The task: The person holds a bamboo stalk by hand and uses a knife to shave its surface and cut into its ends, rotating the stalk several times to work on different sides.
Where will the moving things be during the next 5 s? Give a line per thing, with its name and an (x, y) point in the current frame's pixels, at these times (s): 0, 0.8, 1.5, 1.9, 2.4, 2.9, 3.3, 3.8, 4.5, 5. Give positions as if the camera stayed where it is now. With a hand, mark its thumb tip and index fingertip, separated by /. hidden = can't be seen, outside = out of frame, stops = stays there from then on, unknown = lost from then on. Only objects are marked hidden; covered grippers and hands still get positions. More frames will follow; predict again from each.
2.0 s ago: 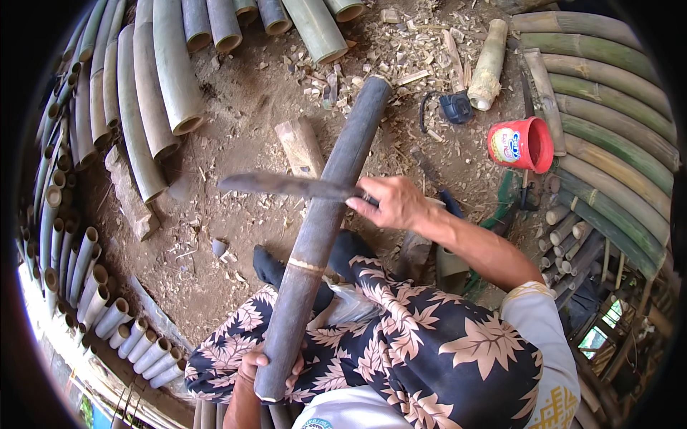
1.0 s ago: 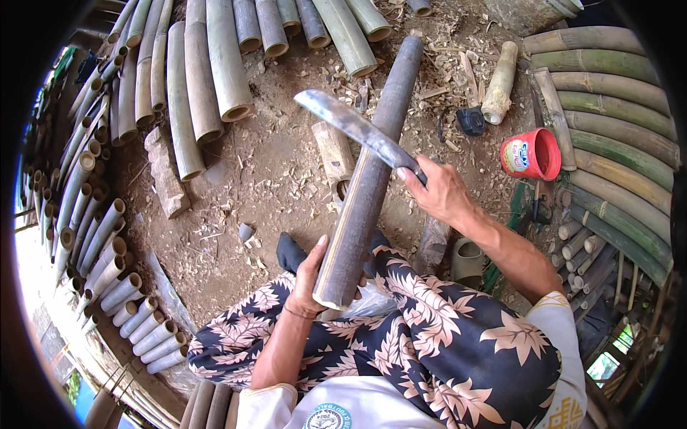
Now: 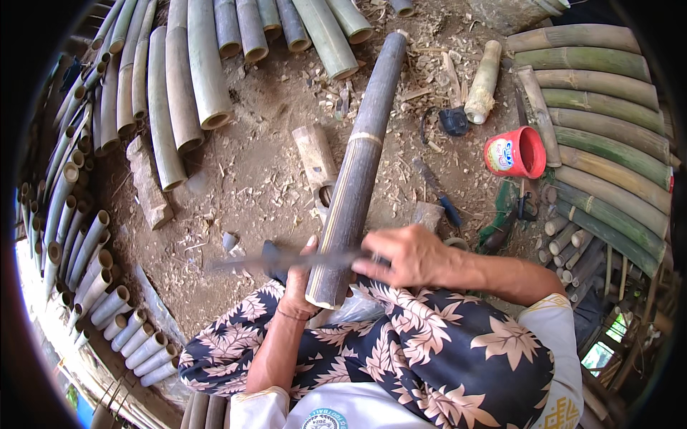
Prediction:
long steel knife with dark handle: (298, 261) (305, 235) (331, 163) (372, 94) (365, 94) (351, 99) (372, 87) (376, 82) (413, 129) (414, 138)
dark bamboo stalk with pale ring: (357, 172) (356, 168) (335, 205) (335, 197) (333, 195) (333, 197) (334, 195) (328, 188) outside outside
left hand: (307, 238)/(347, 239) (310, 238)/(347, 240) (304, 339)/(303, 310) (295, 339)/(303, 317) (291, 344)/(301, 321) (288, 345)/(298, 327) (279, 341)/(302, 327) (285, 337)/(300, 317) (293, 52)/(261, 52) (263, 88)/(297, 90)
right hand: (357, 268)/(377, 252) (362, 235)/(383, 228) (379, 200)/(397, 201) (390, 131)/(404, 145) (389, 122)/(404, 132) (380, 131)/(397, 143) (389, 115)/(405, 128) (396, 110)/(406, 124) (406, 175)/(413, 165) (411, 182)/(415, 174)

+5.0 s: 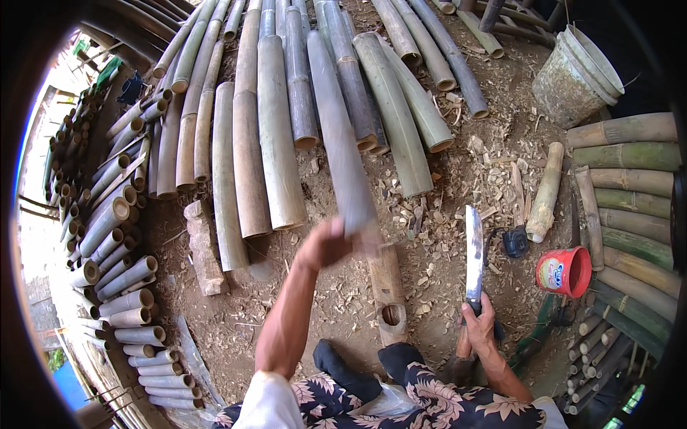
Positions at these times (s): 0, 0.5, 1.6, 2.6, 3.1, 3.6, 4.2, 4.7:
long steel knife with dark handle: (473, 261) (472, 258) (381, 328) (352, 299) (393, 319) (345, 295) (382, 301) (350, 287)
dark gray-brown bamboo stalk: (341, 145) (299, 238) (287, 320) (288, 324) stops
left hand: (341, 219)/(371, 211) (305, 284)/(292, 258) (297, 329)/(298, 311) (297, 327)/(297, 313) (298, 321)/(299, 310) (302, 334)/(302, 314) (304, 331)/(303, 313) (303, 326)/(302, 311)
right hand: (464, 304)/(469, 296) (462, 316)/(477, 290) (397, 350)/(406, 333) (395, 345)/(405, 328) (404, 338)/(412, 322) (397, 348)/(406, 329) (410, 331)/(419, 317) (397, 340)/(409, 326)

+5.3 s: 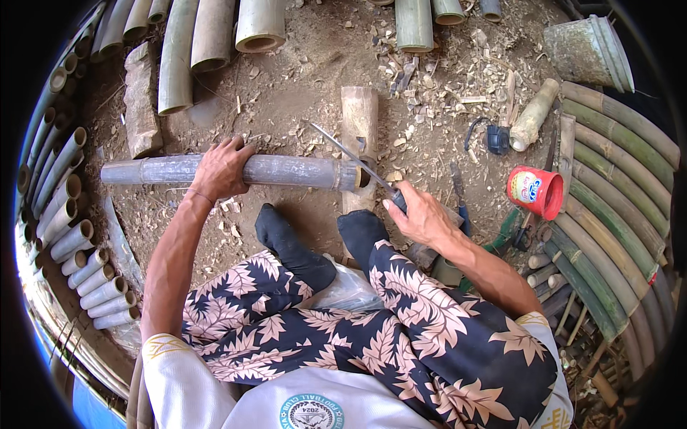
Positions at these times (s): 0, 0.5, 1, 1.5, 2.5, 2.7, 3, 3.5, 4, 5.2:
long steel knife with dark handle: (357, 161) (343, 122) (356, 165) (355, 157) (337, 127) (354, 152) (355, 155) (352, 151) (336, 131) (341, 160)
dark gray-brown bamboo stalk: (234, 169) (236, 169) (236, 172) (237, 173) (236, 178) (235, 178) (236, 178) (235, 180) (235, 183) (235, 189)
left hand: (242, 181)/(250, 154) (244, 182)/(251, 158) (247, 174)/(252, 154) (248, 180)/(254, 150) (248, 185)/(250, 163) (249, 184)/(250, 162) (248, 180)/(249, 157) (244, 194)/(250, 161) (249, 186)/(250, 165) (246, 199)/(244, 174)

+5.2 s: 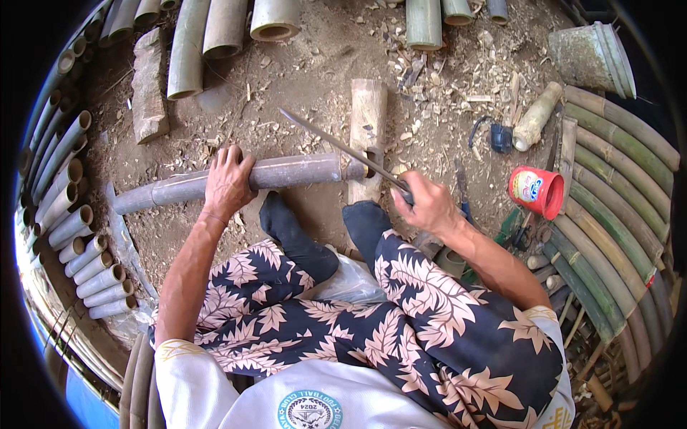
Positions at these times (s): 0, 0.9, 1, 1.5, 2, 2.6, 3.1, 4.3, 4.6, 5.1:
long steel knife with dark handle: (347, 150) (393, 136) (392, 132) (367, 141) (342, 124) (357, 149) (340, 123) (380, 141) (437, 124) (367, 158)
dark gray-brown bamboo stalk: (239, 177) (202, 221) (206, 230) (266, 279) (269, 285) (264, 289) (264, 282) (79, 143) (244, 154) (238, 157)
left hand: (250, 188)/(248, 162) (137, 254)/(139, 217) (143, 283)/(130, 234) (252, 352)/(171, 292) (282, 363)/(187, 309) (278, 354)/(198, 303) (276, 358)/(192, 300) unknown
right hand: (396, 192)/(407, 182) (412, 194)/(420, 182) (411, 191)/(420, 179) (392, 193)/(404, 178) (389, 203)/(398, 181) (384, 194)/(395, 185) (388, 194)/(399, 178) (396, 195)/(407, 192) (431, 186)/(437, 182) (400, 201)/(408, 181)

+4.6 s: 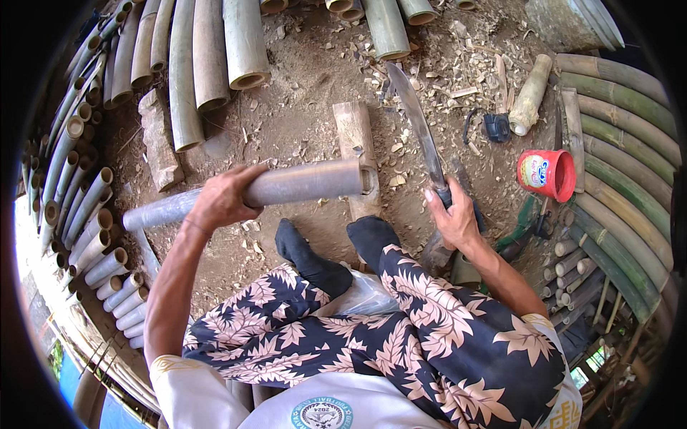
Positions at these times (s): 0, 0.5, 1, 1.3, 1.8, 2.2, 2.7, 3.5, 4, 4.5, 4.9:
long steel knife with dark handle: (422, 131) (359, 178) (330, 143) (327, 138) (357, 176) (361, 168) (338, 170) (361, 166) (342, 153) (361, 166) (354, 172)
left hand: (256, 205)/(264, 167) (276, 204)/(279, 178) (275, 205)/(278, 182) (278, 203)/(280, 180) (281, 196)/(281, 176) (278, 196)/(277, 173) (275, 210)/(274, 185) (278, 205)/(277, 180) (271, 200)/(279, 175) stops
right hand: (425, 194)/(434, 188) (396, 213)/(401, 193) (381, 212)/(390, 193) (380, 207)/(389, 187) (390, 202)/(399, 191) (392, 197)/(402, 185) (385, 204)/(395, 189) (394, 203)/(405, 193) (386, 208)/(397, 191) (386, 202)/(396, 187) (389, 200)/(401, 188)

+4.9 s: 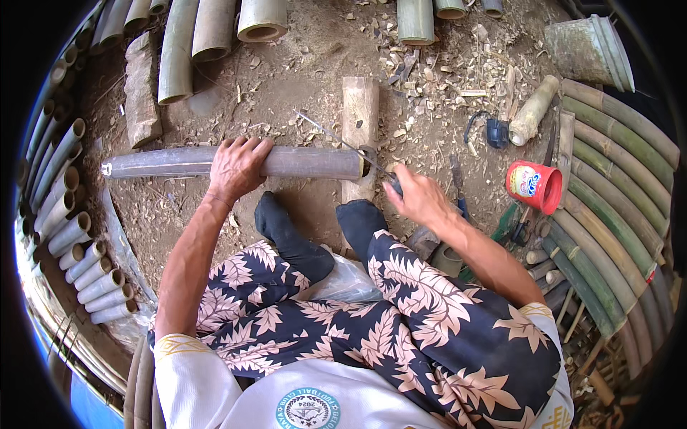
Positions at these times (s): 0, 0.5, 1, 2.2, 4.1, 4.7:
long steel knife with dark handle: (352, 150) (355, 145) (318, 123) (345, 126) (330, 225) (326, 201)
dark gray-brown bamboo stalk: (236, 161) (234, 163) (233, 168) (233, 170) (347, 248) (352, 242)
left hand: (259, 167)/(266, 145) (260, 175)/(268, 143) (258, 179)/(261, 154) (258, 180)/(261, 150) (349, 292)/(321, 240) (353, 294)/(333, 249)
right hand: (386, 185)/(398, 174) (385, 189)/(393, 176) (377, 193)/(388, 177) (387, 181)/(398, 166) (383, 236)/(395, 225) (388, 209)/(399, 203)

